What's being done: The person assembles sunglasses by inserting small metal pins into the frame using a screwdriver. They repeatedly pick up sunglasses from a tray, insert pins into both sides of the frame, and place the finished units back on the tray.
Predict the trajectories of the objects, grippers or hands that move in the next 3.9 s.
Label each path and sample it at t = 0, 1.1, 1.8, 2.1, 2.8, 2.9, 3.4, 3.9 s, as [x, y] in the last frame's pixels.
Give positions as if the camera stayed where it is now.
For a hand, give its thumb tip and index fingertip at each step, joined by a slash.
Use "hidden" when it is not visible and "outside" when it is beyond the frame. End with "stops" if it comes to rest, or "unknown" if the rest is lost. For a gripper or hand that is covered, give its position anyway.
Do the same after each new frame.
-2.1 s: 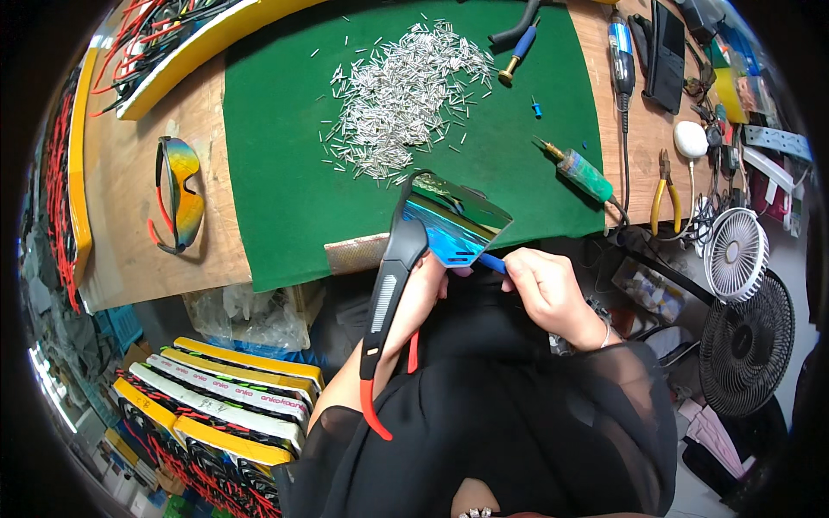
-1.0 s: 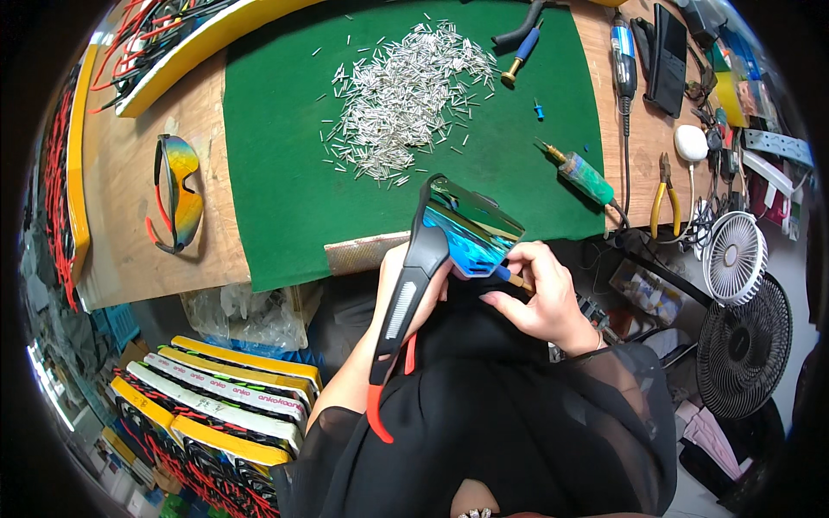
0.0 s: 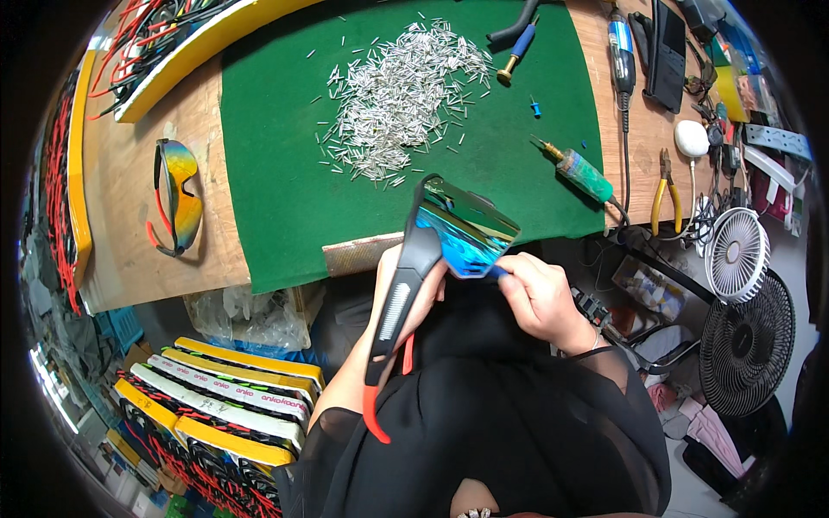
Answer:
mirrored sunglasses with red-tipped arms: [453, 233] [459, 227] [432, 256] [478, 279] [383, 232] [389, 217] [500, 226] [503, 264]
blue and brass screwdriver: [500, 272] [504, 278] [496, 271] [490, 210] [463, 65] [474, 67] [476, 74] [476, 74]
left hand: [447, 250]/[452, 255] [452, 242]/[459, 252] [453, 264]/[464, 280] [457, 281]/[465, 271] [429, 247]/[447, 262] [438, 242]/[455, 257] [464, 267]/[480, 260] [469, 270]/[483, 258]
right hand: [494, 289]/[500, 267] [496, 283]/[503, 267] [487, 281]/[483, 264] [474, 283]/[483, 252] [472, 77]/[474, 58] [488, 95]/[486, 58] [493, 226]/[477, 215] [494, 240]/[481, 219]

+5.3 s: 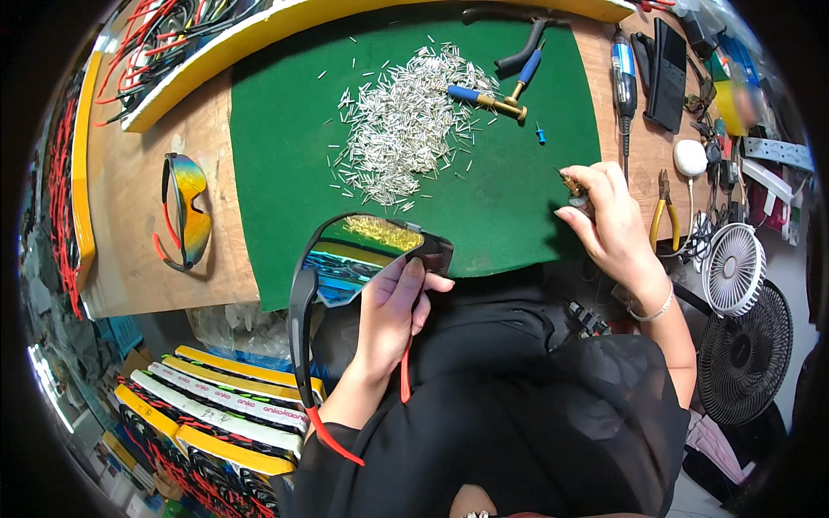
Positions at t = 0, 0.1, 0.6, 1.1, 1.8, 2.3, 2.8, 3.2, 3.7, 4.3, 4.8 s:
mirrored sunglasses with red-tipped arms: [365, 256] [367, 249] [367, 262] [354, 250] [337, 214] [353, 242] [358, 241] [360, 252] [359, 230] [364, 216] [367, 212]
green electric screwdriver: [578, 194] [564, 206] [506, 178] [497, 193] [499, 187] [492, 191] hidden hidden hidden [495, 280] [492, 279]
right hand: [562, 213]/[569, 176] [545, 224]/[547, 179] [492, 200]/[474, 165] [491, 214]/[459, 183] [487, 208]/[464, 175] [483, 209]/[455, 175] [508, 210]/[495, 176] [504, 206]/[492, 171] [507, 188]/[489, 154] [498, 289]/[464, 267] [492, 285]/[461, 264]

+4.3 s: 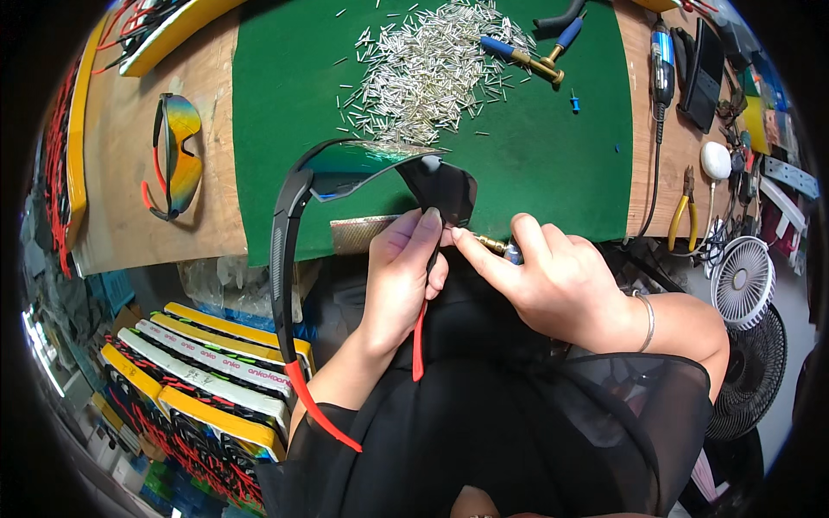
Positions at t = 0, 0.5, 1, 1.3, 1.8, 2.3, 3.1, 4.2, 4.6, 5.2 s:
mirrored sunglasses with red-tipped arms: [369, 168] [373, 164] [373, 150] [376, 154] [375, 142] [339, 161] [498, 157] [241, 134] stops
mirrored sunglasses with red-tipped arms: [179, 155] [179, 155] [179, 155] [179, 155] [179, 155] [179, 155] [179, 155] [182, 142] [401, 305] [501, 227]
green electric screwdriver: [510, 251] [508, 249] [500, 245] [496, 239] [546, 203] [587, 171] [618, 175] stops
left hand: [430, 212]/[448, 236] [431, 209]/[447, 239] [429, 211]/[449, 229] [429, 209]/[451, 235] [426, 207]/[445, 244] [429, 204]/[449, 225] [472, 247]/[475, 203] [183, 171]/[179, 172] [373, 306]/[390, 294] [426, 235]/[410, 168]
right hand: [511, 262]/[477, 233] [505, 257]/[474, 229] [500, 256]/[476, 229] [494, 254]/[472, 225] [487, 254]/[466, 221] [588, 189]/[591, 146] [489, 184]/[475, 182] [452, 193]/[444, 181] [499, 192]/[470, 190] [518, 390]/[522, 377]

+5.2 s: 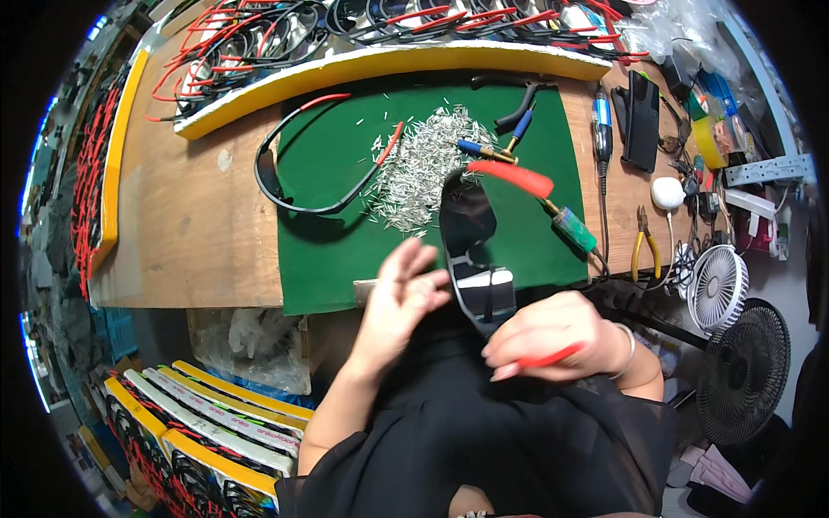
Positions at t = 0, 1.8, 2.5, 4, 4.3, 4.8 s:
mirrored sunglasses with red-tipped arms: [473, 259] [372, 220] [379, 238] [400, 246] [399, 261] [477, 314]
blue and brass screwdriver: [486, 150] [482, 140] [477, 289] [472, 288] [528, 258] [486, 250]
left hand: [429, 282]/[416, 239] [431, 264]/[449, 273] [433, 266]/[448, 287] [441, 269]/[455, 288] [441, 271]/[453, 288] [447, 293]/[467, 284]
right hand: [501, 375]/[501, 362] [486, 153]/[494, 145] [485, 292]/[484, 281] [477, 287]/[477, 289] [513, 275]/[511, 255] [469, 272]/[461, 247]

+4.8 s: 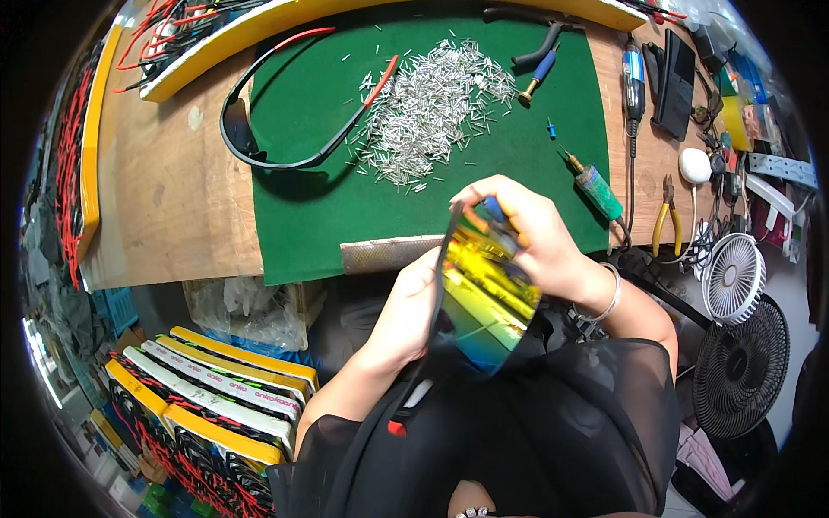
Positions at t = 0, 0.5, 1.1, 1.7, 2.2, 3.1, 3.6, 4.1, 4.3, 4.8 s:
mirrored sunglasses with red-tipped arms: [482, 291] [464, 241] [405, 248] [402, 247] [400, 260] [473, 229] [459, 228] [377, 213] [253, 247] [266, 172]
blue and brass screwdriver: [495, 210] [492, 207] [505, 259] [505, 255] [493, 260] [537, 200] [492, 190] [474, 183] [467, 180] [490, 155]
left hand: [447, 261]/[471, 249] [463, 265]/[482, 280] [457, 262]/[473, 283] [457, 259]/[471, 286] [465, 258]/[470, 295] [465, 254]/[479, 269] [473, 254]/[482, 261] [369, 209]/[371, 187] [240, 225]/[237, 203] [228, 134]/[237, 130]
right hand: [473, 238]/[465, 208] [476, 237]/[471, 212] [509, 264]/[504, 253] [501, 263]/[502, 256] [512, 276]/[502, 255] [515, 244]/[511, 195] [484, 212]/[467, 197] [412, 271]/[407, 269] [472, 193]/[459, 169] [434, 150]/[422, 102]

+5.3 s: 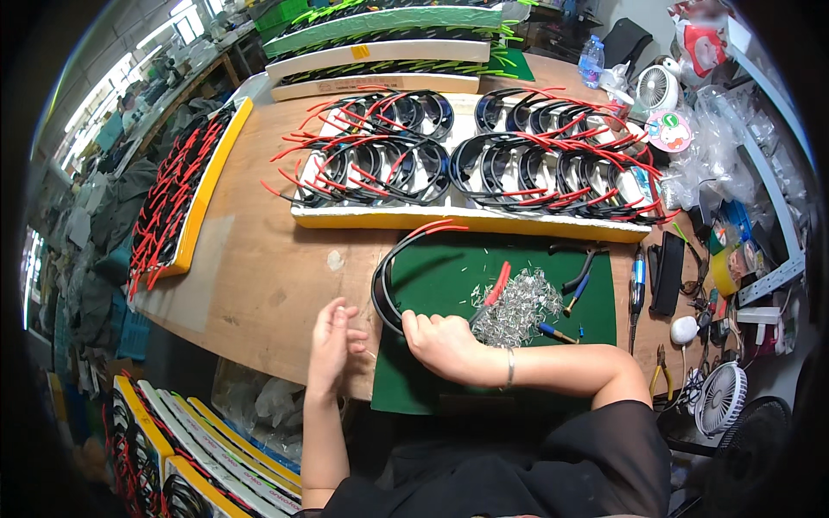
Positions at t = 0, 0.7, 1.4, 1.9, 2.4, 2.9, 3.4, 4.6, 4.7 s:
mirrored sunglasses with red-tipped arms: [399, 315] [524, 98] [458, 109] [460, 106] [459, 117] [459, 117] hidden hidden hidden
mirrored sunglasses with red-tipped arms: [387, 311] [516, 102] [445, 112] [448, 112] [446, 121] [446, 121] hidden hidden hidden
mirrored sunglasses with red-tipped arms: hidden [409, 117] [376, 80] [301, 62] [351, 298] [379, 305] stops
mirrored sunglasses with red-tipped arms: hidden [420, 117] [380, 88] [304, 75] [339, 320] [425, 337] [524, 423] [509, 453] [514, 442]
left hand: [335, 306]/[339, 299] [451, 135]/[432, 131] [366, 71]/[367, 83] [277, 64]/[287, 61] [322, 335]/[326, 314] [376, 363]/[387, 361] [468, 424]/[487, 415] [534, 413]/[541, 412] [525, 418]/[535, 415]
right hand: [418, 333]/[418, 329] [530, 128]/[538, 118] [448, 132]/[453, 130] [455, 133]/[457, 122] [502, 272]/[497, 247] [542, 348]/[534, 332] [587, 384]/[578, 391] [534, 369]/[538, 368] [541, 362]/[544, 360]

